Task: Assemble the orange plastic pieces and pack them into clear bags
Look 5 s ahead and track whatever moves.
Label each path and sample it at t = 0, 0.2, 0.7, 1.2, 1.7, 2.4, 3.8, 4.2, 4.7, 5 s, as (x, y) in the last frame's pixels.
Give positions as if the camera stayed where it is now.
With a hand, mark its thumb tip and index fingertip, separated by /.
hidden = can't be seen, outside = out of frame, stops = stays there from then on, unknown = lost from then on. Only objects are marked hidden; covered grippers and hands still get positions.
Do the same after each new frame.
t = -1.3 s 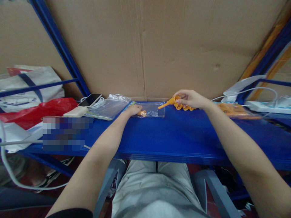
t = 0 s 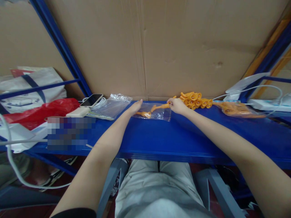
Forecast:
orange plastic piece: (161, 107) (157, 108) (152, 108) (151, 106) stops
right hand: (171, 105)/(166, 103) (166, 106)/(162, 106) (157, 110)/(162, 113) (156, 106)/(157, 109) (156, 106)/(156, 108) (159, 106)/(156, 107) (155, 112)/(151, 107) (155, 112)/(151, 107) (169, 105)/(166, 107) (183, 101)/(181, 99)

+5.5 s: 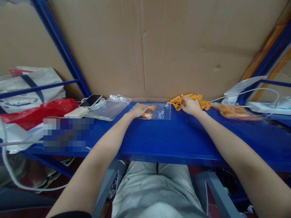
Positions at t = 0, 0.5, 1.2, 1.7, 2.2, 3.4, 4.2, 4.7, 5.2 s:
orange plastic piece: (182, 101) (180, 95) (168, 111) (169, 111) (166, 112) (165, 109) (164, 110) (157, 108) (158, 108)
right hand: (182, 104)/(181, 99) (179, 94)/(178, 85) (166, 111)/(162, 107) (174, 113)/(175, 114) (174, 114)/(171, 113) (171, 112)/(173, 109) (171, 113)/(172, 111) (166, 112)/(162, 107) (165, 113)/(160, 108)

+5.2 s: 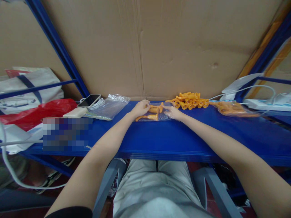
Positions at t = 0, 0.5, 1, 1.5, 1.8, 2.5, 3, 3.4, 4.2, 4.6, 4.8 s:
clear plastic bag with colorful header: (153, 113) (153, 112) (149, 107) (146, 107) (146, 107) (149, 109) (153, 110) stops
orange plastic piece: (156, 107) (157, 107) (149, 105) (147, 105) (147, 105) (150, 106) hidden hidden hidden hidden hidden
orange plastic piece: hidden hidden (173, 102) (169, 108) (166, 108) (167, 107) (161, 109) stops
left hand: (149, 106)/(149, 108) (153, 110)/(151, 113) (145, 107)/(144, 109) (142, 107)/(142, 108) (142, 107)/(142, 109) (145, 109)/(144, 108) (149, 106)/(150, 109) (149, 105)/(150, 107) (149, 104)/(151, 106) (152, 107)/(153, 108) (152, 107)/(151, 107)
right hand: (164, 112)/(159, 107) (167, 109)/(163, 110) (173, 107)/(172, 105) (173, 108)/(166, 106) (168, 110)/(167, 109) (170, 108)/(170, 107) (165, 110)/(164, 110) (165, 110)/(165, 111) (162, 110)/(163, 111) (164, 112)/(164, 114) (161, 110)/(159, 110)

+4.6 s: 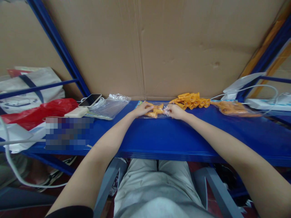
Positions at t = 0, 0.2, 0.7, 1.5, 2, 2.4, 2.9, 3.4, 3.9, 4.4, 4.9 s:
clear plastic bag with colorful header: (154, 110) (154, 110) (153, 110) (152, 110) (152, 109) (153, 109) (149, 107) (147, 106) (147, 107) (149, 107) (153, 110)
orange plastic piece: (159, 111) (160, 110) (158, 113) (153, 110) (152, 109) hidden hidden hidden hidden hidden hidden
orange plastic piece: hidden hidden hidden hidden (175, 101) (174, 103) (172, 103) (172, 105) (171, 102) (167, 106) (166, 106)
left hand: (152, 107)/(154, 108) (152, 107)/(152, 107) (142, 100)/(142, 102) (143, 104)/(143, 104) (144, 105)/(143, 105) (143, 104)/(145, 102) (138, 103)/(140, 102) (137, 103)/(140, 103) (137, 103)/(140, 102) (139, 104)/(140, 102) (143, 104)/(146, 103)
right hand: (165, 112)/(165, 114) (162, 110)/(159, 110) (165, 109)/(170, 114) (163, 111)/(159, 111) (168, 110)/(162, 108) (176, 107)/(175, 105) (174, 105)/(173, 100) (171, 96)/(175, 92) (167, 105)/(168, 104) (173, 108)/(171, 108) (172, 108)/(167, 107)

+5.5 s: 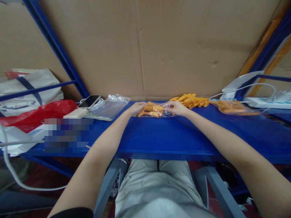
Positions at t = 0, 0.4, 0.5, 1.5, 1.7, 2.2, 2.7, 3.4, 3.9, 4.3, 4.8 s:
clear plastic bag with colorful header: (153, 110) (155, 110) (156, 109) (156, 110) (156, 110) (152, 109) (152, 109) (150, 109) (150, 113) (150, 118) (154, 121)
orange plastic piece: (164, 108) (166, 109) (167, 109) (164, 107) (160, 108) (156, 108) (156, 108) (153, 108) hidden hidden hidden
left hand: (146, 105)/(149, 107) (151, 106)/(151, 105) (152, 105)/(153, 102) (153, 105)/(154, 106) (153, 105)/(154, 105) (143, 101)/(143, 102) (149, 105)/(146, 104) (142, 106)/(144, 107) (141, 103)/(141, 105) (143, 104)/(143, 105) (145, 108)/(144, 107)
right hand: (164, 109)/(162, 108) (167, 105)/(165, 102) (170, 106)/(167, 101) (166, 105)/(165, 103) (163, 107)/(160, 103) (161, 106)/(162, 103) (159, 108)/(163, 105) (159, 109)/(162, 111) (169, 102)/(170, 104) (163, 106)/(166, 110) (167, 107)/(168, 107)

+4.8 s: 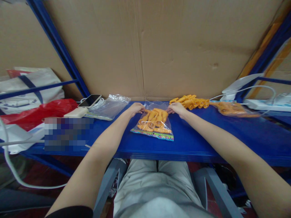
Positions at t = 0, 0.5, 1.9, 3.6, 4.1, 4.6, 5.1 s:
clear plastic bag with colorful header: (154, 121) (155, 120) (155, 120) (265, 104) (252, 105) (243, 106) (238, 106)
left hand: (145, 108)/(144, 107) (147, 107)/(145, 107) (143, 105)/(147, 107) (140, 100)/(144, 97) (141, 103)/(145, 99) stops
right hand: (167, 108)/(168, 108) (166, 105)/(168, 106) (162, 107)/(170, 111) (276, 104)/(254, 92) unknown

